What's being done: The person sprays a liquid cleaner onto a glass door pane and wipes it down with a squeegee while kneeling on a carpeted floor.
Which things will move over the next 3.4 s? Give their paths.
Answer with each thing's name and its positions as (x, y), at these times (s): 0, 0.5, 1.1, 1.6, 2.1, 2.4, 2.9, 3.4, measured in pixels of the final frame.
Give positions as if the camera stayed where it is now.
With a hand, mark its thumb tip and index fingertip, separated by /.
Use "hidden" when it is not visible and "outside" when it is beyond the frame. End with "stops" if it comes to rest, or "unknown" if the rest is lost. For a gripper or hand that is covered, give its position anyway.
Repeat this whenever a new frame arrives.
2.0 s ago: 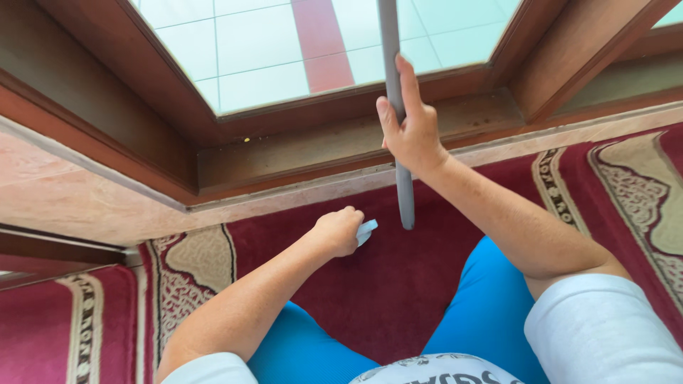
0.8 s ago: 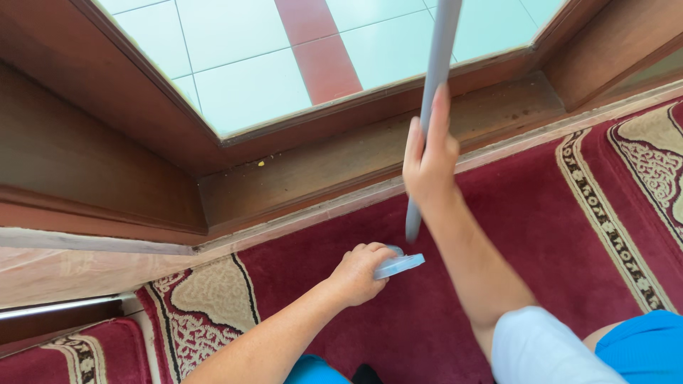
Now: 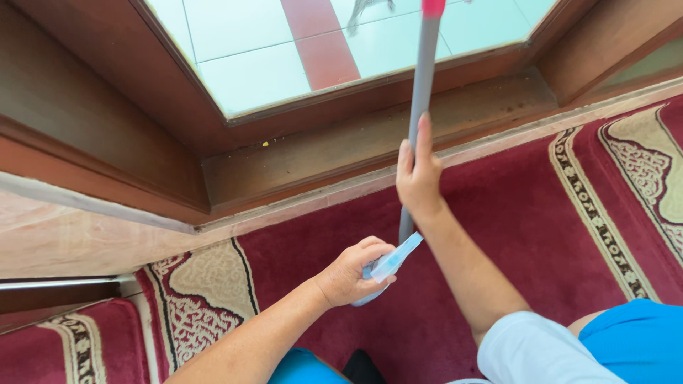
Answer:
clear spray bottle with blue cleaner: (382, 269) (364, 140) (326, 119) (138, 360) outside hidden (227, 369) (244, 340)
pink squeegee with gray handle: (420, 107) (503, 115) (501, 116) (444, 102) (421, 128) outside (412, 74) (385, 142)
left hand: (391, 283)/(397, 258) (390, 135)/(358, 94) (347, 58)/(328, 47) (235, 339)/(141, 292) outside/(178, 340) unknown
right hand: (405, 142)/(427, 111) (469, 149)/(514, 117) (450, 175)/(496, 144) (428, 135)/(458, 100) (407, 159)/(425, 125) outside (399, 125)/(421, 77) (401, 122)/(432, 94)

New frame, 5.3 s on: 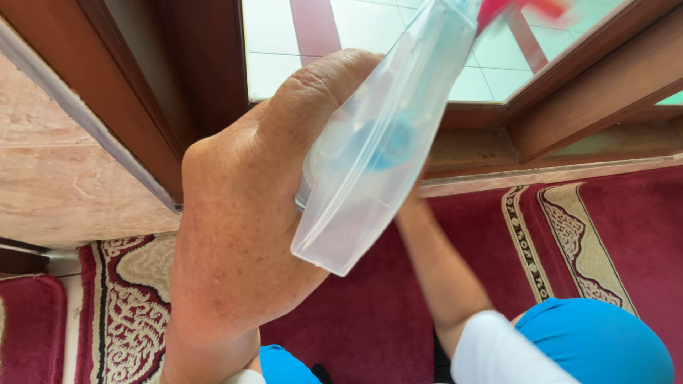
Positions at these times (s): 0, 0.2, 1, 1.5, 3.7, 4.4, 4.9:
clear spray bottle with blue cleaner: (376, 144) (377, 153) (391, 167) (394, 142) (328, 248) (321, 249) (318, 251)
pink squeegee with gray handle: (448, 91) (445, 100) (482, 64) (415, 135) (450, 94) (386, 72) (374, 70)
left hand: (407, 157)/(358, 51) (407, 160)/(364, 54) (412, 166)/(379, 66) (417, 162)/(394, 68) (349, 260)/(339, 225) (345, 259)/(333, 219) (341, 260)/(329, 218)
right hand: (409, 121)/(418, 100) (403, 138)/(402, 114) (461, 86)/(487, 64) (398, 154)/(424, 133) (433, 88)/(461, 61) (389, 40)/(419, 1) (360, 107)/(386, 71)

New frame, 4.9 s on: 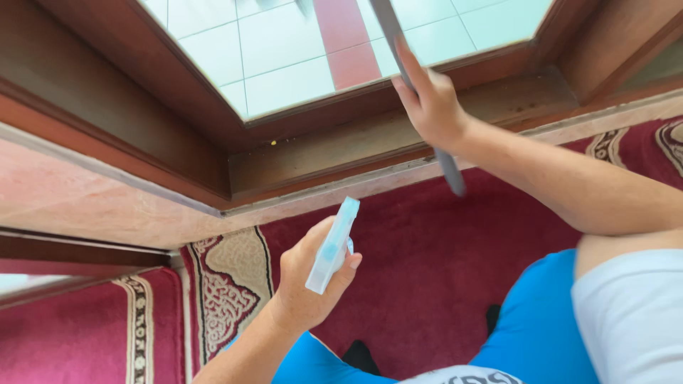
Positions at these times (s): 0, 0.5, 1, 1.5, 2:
clear spray bottle with blue cleaner: (334, 247) (338, 239) (354, 230) (357, 228) (330, 226)
pink squeegee with gray handle: (394, 37) (435, 64) (467, 84) (452, 30) (444, 118)
left hand: (360, 254)/(343, 215) (362, 248)/(343, 210) (378, 244)/(361, 205) (381, 239)/(366, 202) (342, 240)/(343, 204)
right hand: (395, 81)/(401, 36) (334, 44)/(324, 31) (496, 107)/(476, 86) (442, 45)/(467, 6) (430, 98)/(436, 66)

